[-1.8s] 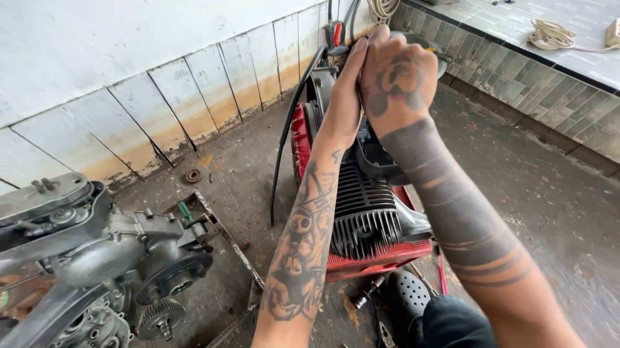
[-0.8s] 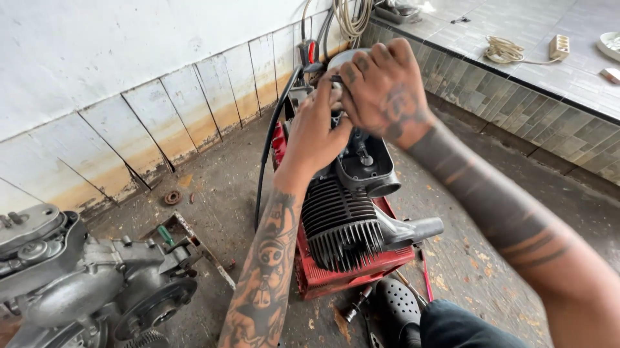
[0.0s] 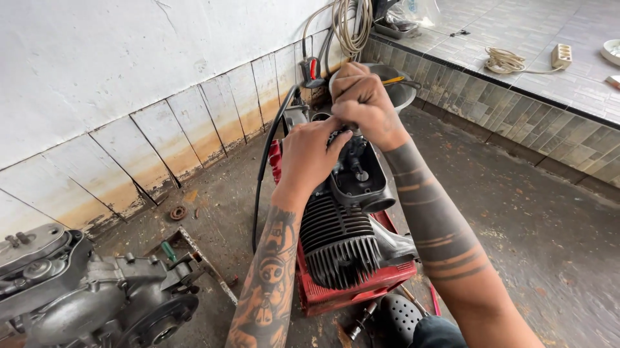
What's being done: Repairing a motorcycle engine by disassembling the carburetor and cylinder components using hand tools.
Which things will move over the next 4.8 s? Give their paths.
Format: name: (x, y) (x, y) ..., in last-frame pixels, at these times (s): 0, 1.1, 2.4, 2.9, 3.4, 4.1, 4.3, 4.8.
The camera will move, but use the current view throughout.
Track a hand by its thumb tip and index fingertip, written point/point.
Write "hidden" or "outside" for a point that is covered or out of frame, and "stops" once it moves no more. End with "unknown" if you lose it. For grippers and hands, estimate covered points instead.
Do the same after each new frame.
T-handle socket wrench: (351, 124) (345, 103) (341, 106) (347, 111) (349, 108) (350, 112) (351, 118) (348, 109)
left hand: (346, 132)/(338, 131) (347, 135)/(345, 123) (342, 135)/(334, 137) (334, 138)/(334, 130) (345, 141)/(337, 136) (342, 146)/(341, 136) (343, 145)/(336, 141) (348, 140)/(337, 137)
right hand: (334, 111)/(347, 121) (364, 125)/(331, 87) (333, 112)/(360, 89) (331, 125)/(367, 81) (384, 137)/(333, 89) (389, 84)/(345, 100) (370, 77)/(343, 87) (359, 118)/(338, 93)

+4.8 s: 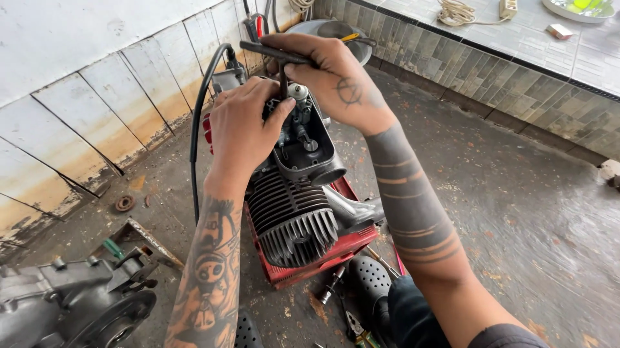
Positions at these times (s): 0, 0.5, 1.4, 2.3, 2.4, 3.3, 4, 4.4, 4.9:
left hand: (290, 100)/(278, 96) (289, 95)/(279, 96) (287, 83)/(274, 99) (287, 99)/(269, 99) (285, 99)/(271, 98) (277, 87)/(270, 102) (287, 92)/(277, 104) stops
right hand: (295, 70)/(266, 39) (284, 82)/(284, 59) (271, 79)/(277, 64) (270, 80)/(282, 65) (273, 73)/(284, 67) (268, 84)/(279, 65) (272, 77)/(281, 64) (268, 84)/(278, 71) (267, 84)/(277, 67)

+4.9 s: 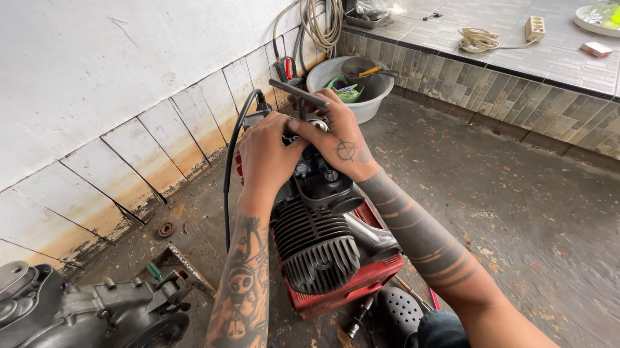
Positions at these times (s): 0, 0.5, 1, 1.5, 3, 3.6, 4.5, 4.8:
T-handle socket wrench: (299, 97) (300, 96) (298, 94) (304, 97) (304, 94) (304, 101) (307, 91) (308, 87)
left hand: (305, 130)/(294, 137) (308, 129)/(297, 137) (310, 139)/(301, 135) (316, 140)/(301, 134) (312, 136)/(303, 134) (314, 133)/(295, 138) (295, 136)/(301, 118) (273, 131)/(283, 101)
right hand: (286, 124)/(295, 109) (294, 113)/(294, 106) (297, 110)/(297, 106) (290, 117)/(300, 116) (304, 107)/(296, 108) (290, 128)/(304, 116) (303, 108)/(297, 103) (303, 99)/(299, 89)

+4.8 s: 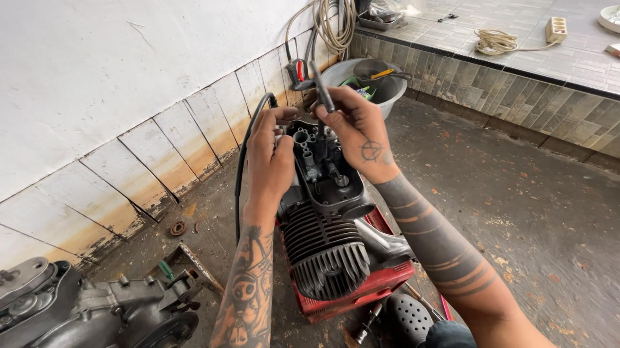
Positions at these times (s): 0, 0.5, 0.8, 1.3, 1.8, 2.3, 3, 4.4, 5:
T-handle socket wrench: (322, 95) (323, 62) (279, 58) (454, 74) (495, 313) (487, 331) hidden hidden hidden
grey metal carburetor: (317, 153) (317, 153) (317, 153) (317, 153) (317, 153) (317, 153) (317, 153) (313, 149) (371, 137)
left hand: (285, 137)/(296, 108) (251, 126)/(266, 103) (253, 130)/(259, 108) (274, 138)/(273, 114) (304, 228)/(316, 212) (292, 286)/(295, 263) (296, 230)/(295, 210) (287, 256)/(290, 239) (290, 245)/(302, 230)
right hand: (317, 106)/(312, 97) (326, 71)/(328, 56) (287, 71)/(287, 57) (447, 87)/(447, 70) (499, 322)/(498, 314) (504, 328)/(500, 324) (334, 168)/(335, 136) (310, 131)/(322, 118) (388, 105)/(397, 76)

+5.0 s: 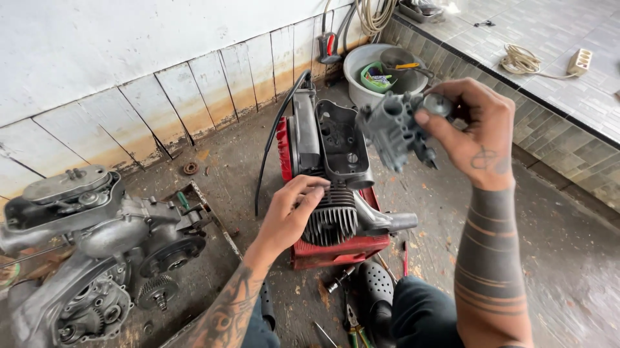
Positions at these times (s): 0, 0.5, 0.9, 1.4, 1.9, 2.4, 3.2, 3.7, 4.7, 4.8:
grey metal carburetor: (400, 129) (392, 294) (381, 347) (367, 319) (226, 276) (176, 292) outside outside (132, 341) (138, 337)
left hand: (322, 192)/(329, 185) (336, 235)/(423, 291) (338, 293)/(409, 321) (331, 343)/(375, 295) (204, 337)/(231, 248) outside/(169, 269) outside/(95, 324) outside outside/(128, 317) outside/(135, 315)
right hand: (418, 109)/(430, 90) (409, 296)/(390, 259) outside/(364, 338) (381, 340)/(334, 291) (370, 309)/(347, 302) (337, 281)/(330, 267) (299, 238)/(294, 227) (295, 237)/(296, 230) (316, 245)/(316, 241) (322, 261)/(321, 249)

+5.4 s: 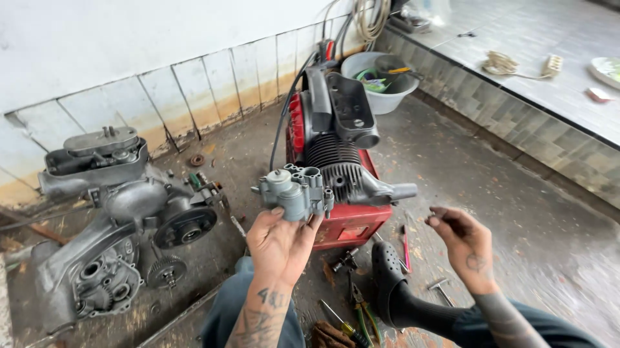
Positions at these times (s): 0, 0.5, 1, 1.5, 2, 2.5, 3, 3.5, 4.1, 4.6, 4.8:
grey metal carburetor: (294, 192) (350, 210) (363, 222) (358, 200) (365, 188) (378, 193) (374, 190) (375, 189) (379, 192) stops
small screw with spring: (429, 217) (415, 196) (395, 188) (388, 179) (412, 177) (420, 184) (416, 182) stops
left hand: (279, 212)/(289, 187) (330, 205)/(341, 197) (347, 219)/(363, 205) (339, 194)/(358, 183) (344, 178)/(382, 173) (356, 184)/(390, 173) (354, 181)/(390, 167) (353, 179)/(393, 169) (356, 187)/(395, 176) (358, 182)/(395, 172) (359, 184)/(393, 171)
right hand: (432, 225)/(433, 210) (414, 193)/(415, 179) (399, 194)/(400, 181) (388, 186)/(386, 171) (418, 182)/(419, 168) (425, 189)/(427, 180) (422, 188)/(424, 180) (419, 190)/(420, 179) (429, 189)/(431, 178) (421, 191)/(423, 184) (422, 191)/(426, 175)

